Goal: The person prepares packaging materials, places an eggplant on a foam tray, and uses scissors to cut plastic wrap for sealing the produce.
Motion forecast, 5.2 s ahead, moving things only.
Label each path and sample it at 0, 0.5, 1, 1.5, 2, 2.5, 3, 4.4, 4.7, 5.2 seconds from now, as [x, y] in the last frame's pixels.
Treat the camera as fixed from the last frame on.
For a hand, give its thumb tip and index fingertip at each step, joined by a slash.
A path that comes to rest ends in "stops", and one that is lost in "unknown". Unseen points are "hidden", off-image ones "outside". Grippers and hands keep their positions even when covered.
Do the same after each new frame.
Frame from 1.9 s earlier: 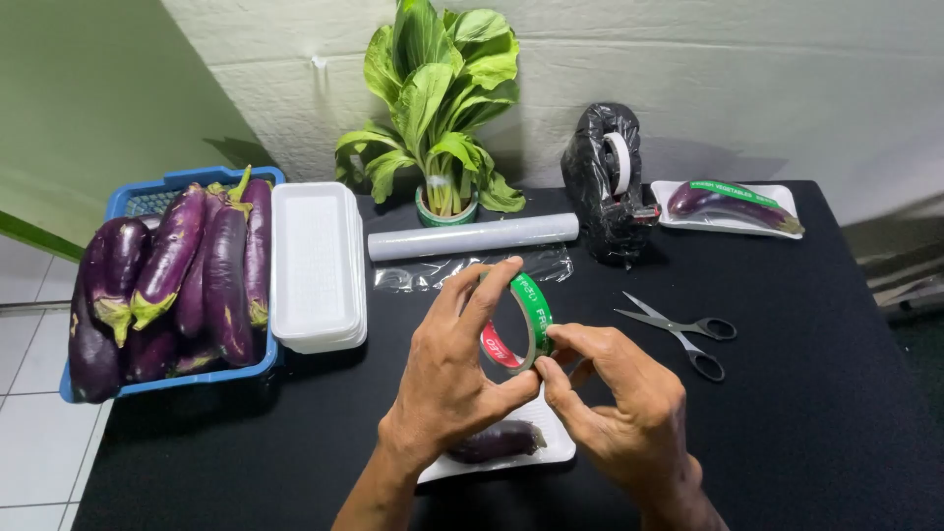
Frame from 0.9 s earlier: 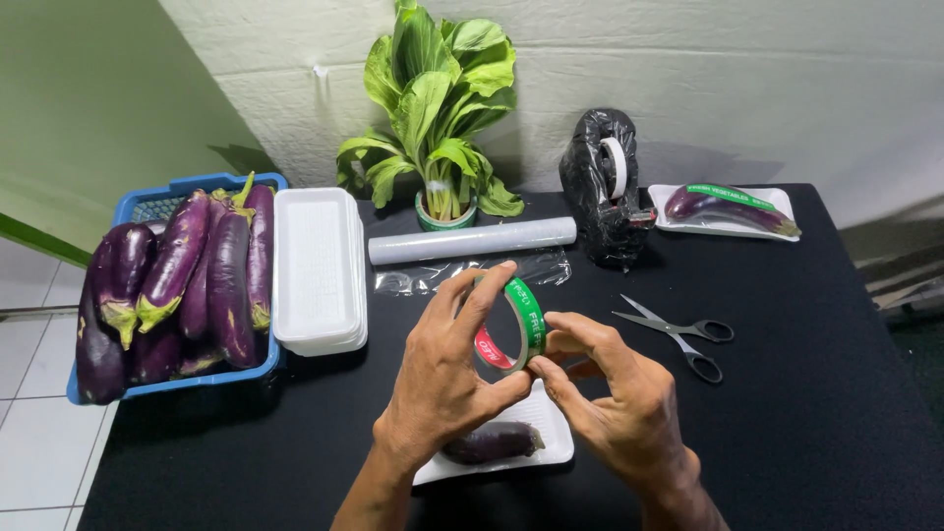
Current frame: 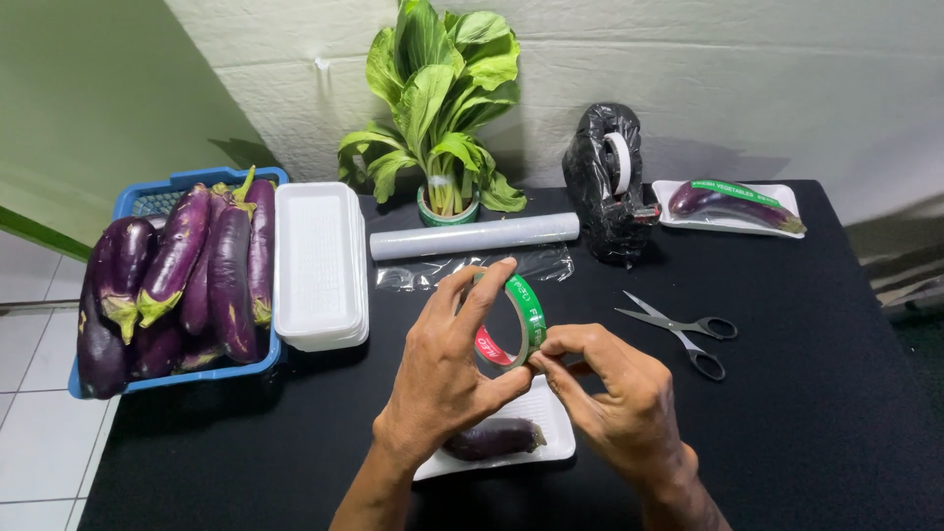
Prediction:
green printed tape roll: [507, 317] [502, 314] [508, 322] [521, 339] [538, 353] [540, 363] [564, 377] [572, 358] [576, 368] [570, 416]
left hand: [524, 364]/[510, 259] [518, 362]/[505, 260] [523, 367]/[513, 266] [552, 387]/[529, 283] [559, 409]/[546, 307] [568, 416]/[560, 322] [576, 442]/[578, 327] [578, 405]/[578, 332] [594, 409]/[576, 335] [600, 472]/[612, 350]
right hand: [537, 362]/[543, 352] [531, 358]/[538, 317] [546, 341]/[546, 333] [563, 343]/[564, 352] [579, 336]/[577, 348] [601, 350]/[595, 362] [589, 353]/[602, 351] [645, 433]/[713, 416] [648, 389]/[699, 360] [630, 415]/[667, 393]

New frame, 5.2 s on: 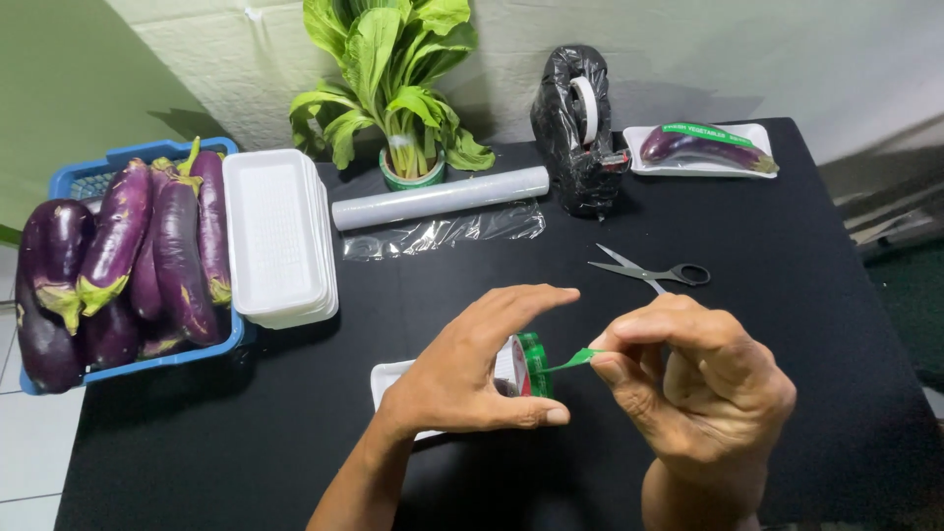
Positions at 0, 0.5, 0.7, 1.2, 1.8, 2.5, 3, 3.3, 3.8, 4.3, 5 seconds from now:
green printed tape roll: [528, 366] [526, 385] [522, 384] [512, 383] [510, 386] [528, 390] [544, 417] [534, 428] [533, 454] [563, 461] [569, 455]
left hand: [566, 420]/[576, 298] [574, 435]/[591, 314] [569, 428]/[599, 323] [579, 444]/[594, 322] [549, 369]/[557, 351] [580, 421]/[542, 309] [587, 458]/[559, 325] [550, 476]/[577, 345] [558, 497]/[561, 353] [585, 496]/[594, 395] [597, 484]/[586, 358]
right hand: [589, 360]/[625, 334] [585, 353]/[611, 329] [574, 366]/[601, 338] [565, 367]/[589, 342] [552, 368]/[565, 351] [574, 353]/[603, 335] [607, 325]/[634, 307] [599, 334]/[614, 311] [590, 317]/[605, 297] [607, 359]/[628, 341] [598, 345]/[612, 329]

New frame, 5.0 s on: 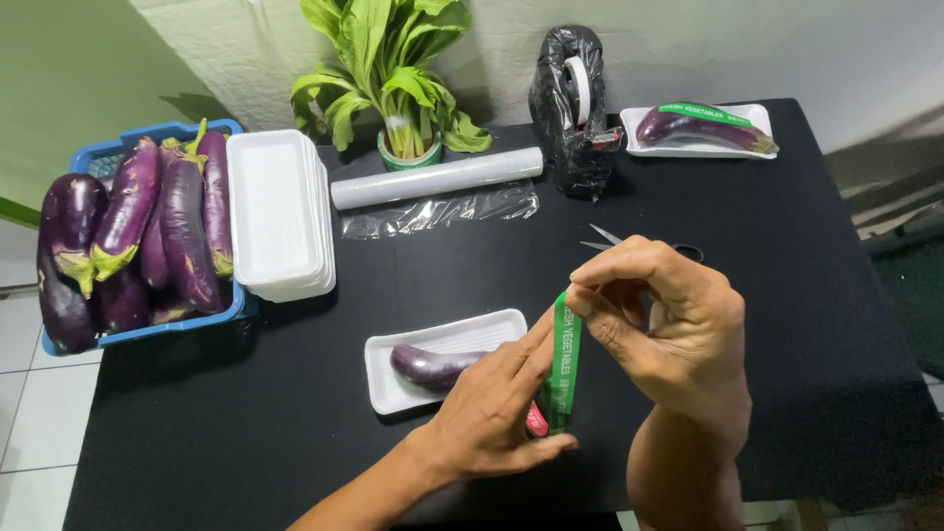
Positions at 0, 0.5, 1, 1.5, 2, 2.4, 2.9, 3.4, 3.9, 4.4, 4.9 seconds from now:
green printed tape roll: [543, 409] [508, 368] [497, 374] [497, 363] [470, 350] [476, 360] [472, 338] [439, 345] [451, 406] [461, 418] [464, 420]
black-handled scissors: [619, 245] [619, 245] [619, 245] [619, 245] [619, 245] [619, 245] [641, 258] [638, 342] [586, 371] [588, 381] [588, 381]
left hand: [577, 445]/[567, 322] [548, 402]/[569, 386] [537, 406]/[592, 389] [550, 378]/[474, 268] [506, 376]/[435, 233] [510, 388]/[461, 256] [502, 373]/[484, 223] [456, 386]/[472, 222] [460, 442]/[520, 280] [471, 455]/[535, 296] [473, 455]/[539, 300]
right hand: [569, 300]/[580, 283] [530, 309]/[528, 294] [522, 323]/[523, 320] [539, 294]/[532, 314] [500, 389]/[493, 392] [531, 396]/[512, 366] [662, 297]/[673, 257] [659, 394]/[643, 342] [632, 433]/[597, 373] [637, 440]/[600, 384] [634, 435]/[598, 384]

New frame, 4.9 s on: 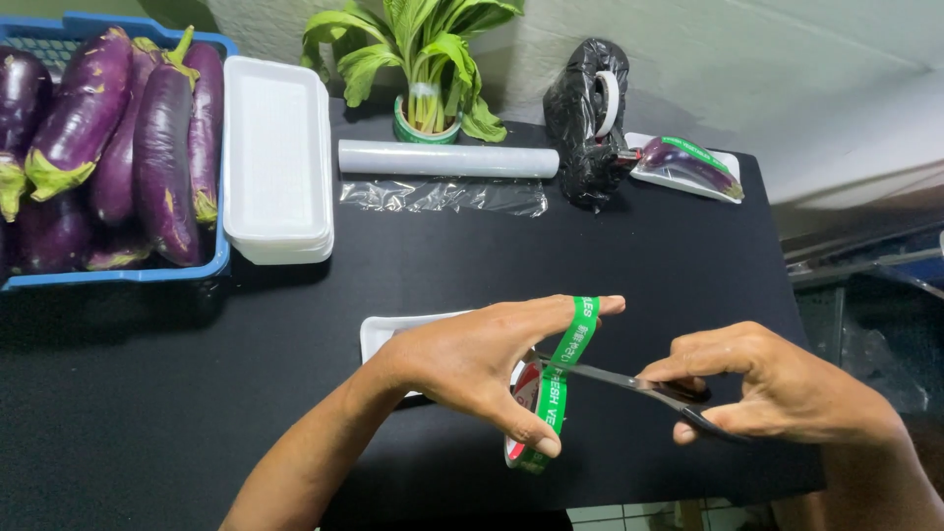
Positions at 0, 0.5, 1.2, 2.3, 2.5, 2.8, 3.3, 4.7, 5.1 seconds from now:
green printed tape roll: [533, 417] [532, 417] [529, 377] [595, 297] [598, 309] stops
black-handled scissors: [643, 386] [638, 384] [665, 341] [672, 368] stops
green printed tape strip: hidden hidden [562, 282] [525, 234] [540, 244] [540, 255] [578, 220] [492, 350] [456, 358]
left hand: [553, 455]/[618, 303] [556, 454]/[619, 301] [560, 424]/[603, 256] [592, 356]/[539, 173] [605, 373]/[559, 182] [619, 370]/[563, 196] [584, 333]/[589, 244] [420, 335]/[425, 356] [401, 356]/[397, 373]
right hand: [670, 441]/[631, 390] [667, 434]/[625, 385] [690, 396]/[675, 329] [591, 345]/[593, 326] [590, 342]/[599, 315] [562, 308]/[533, 266] [648, 197]/[650, 232] [559, 355]/[568, 378] [510, 358]/[517, 368]

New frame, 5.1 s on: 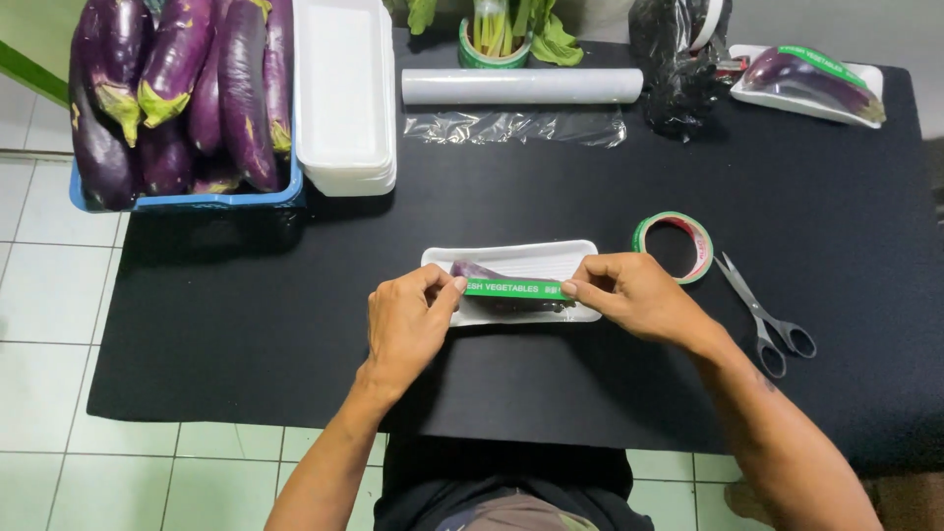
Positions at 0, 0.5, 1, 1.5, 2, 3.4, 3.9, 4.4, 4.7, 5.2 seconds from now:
black-handled scissors: [760, 313] [760, 313] [760, 313] [760, 313] [760, 313] [760, 313] [760, 313] [760, 313] [758, 301] [674, 238]
wrapped foam tray with short eggplant: [510, 286] [510, 286] [510, 286] [510, 286] [510, 286] [806, 149] [814, 135] [851, 126] stops
green printed tape strip: [513, 288] [515, 285] [520, 281] [526, 277] [533, 276] [820, 144] [826, 132] [854, 125] stops
left hand: [458, 282]/[455, 299] [462, 282]/[451, 297] [493, 310]/[491, 268] [539, 353]/[526, 287] [511, 346]/[479, 276] [514, 262]/[504, 218] [513, 264]/[505, 220] [513, 263]/[508, 220] [515, 266]/[512, 224] [516, 269]/[516, 229]
right hand: [571, 292]/[577, 302] [569, 288]/[573, 300] [570, 292]/[578, 301] [568, 303]/[569, 272] [553, 341]/[570, 292] [900, 153]/[869, 158] [907, 145]/[870, 155] [864, 196]/[853, 193] [762, 315]/[769, 309] [633, 257]/[700, 215]

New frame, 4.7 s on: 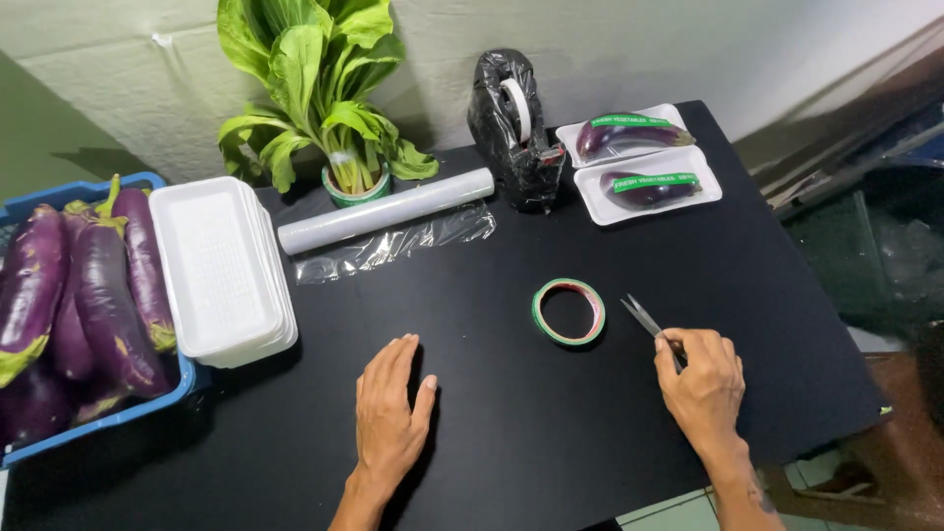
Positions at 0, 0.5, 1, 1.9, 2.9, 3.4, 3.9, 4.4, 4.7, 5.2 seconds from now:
green printed tape roll: [568, 311] [561, 314] [610, 316] stops
black-handled scissors: [658, 333] [566, 301] [628, 316] stops
roll of clear plastic wrap: [385, 211] [385, 211] [385, 211] [387, 208] [406, 257] [409, 299] [399, 217] [411, 243] [407, 258] [415, 311]
left hand: [428, 379]/[414, 339] [430, 381]/[419, 343] [430, 383]/[418, 347] [346, 289]/[331, 261] [294, 236]/[285, 241] [282, 268]/[277, 269] [236, 144]/[215, 148] [284, 200]/[263, 201] [271, 295]/[282, 301] [304, 447]/[322, 472]
right hand: [663, 347]/[666, 340] [535, 332]/[577, 279] [525, 332]/[533, 292] [481, 218]/[487, 221] [532, 183]/[540, 190] [581, 187]/[591, 194] [621, 73]/[625, 90] [559, 134]/[564, 142] [559, 235]/[561, 231] [582, 383]/[582, 378]

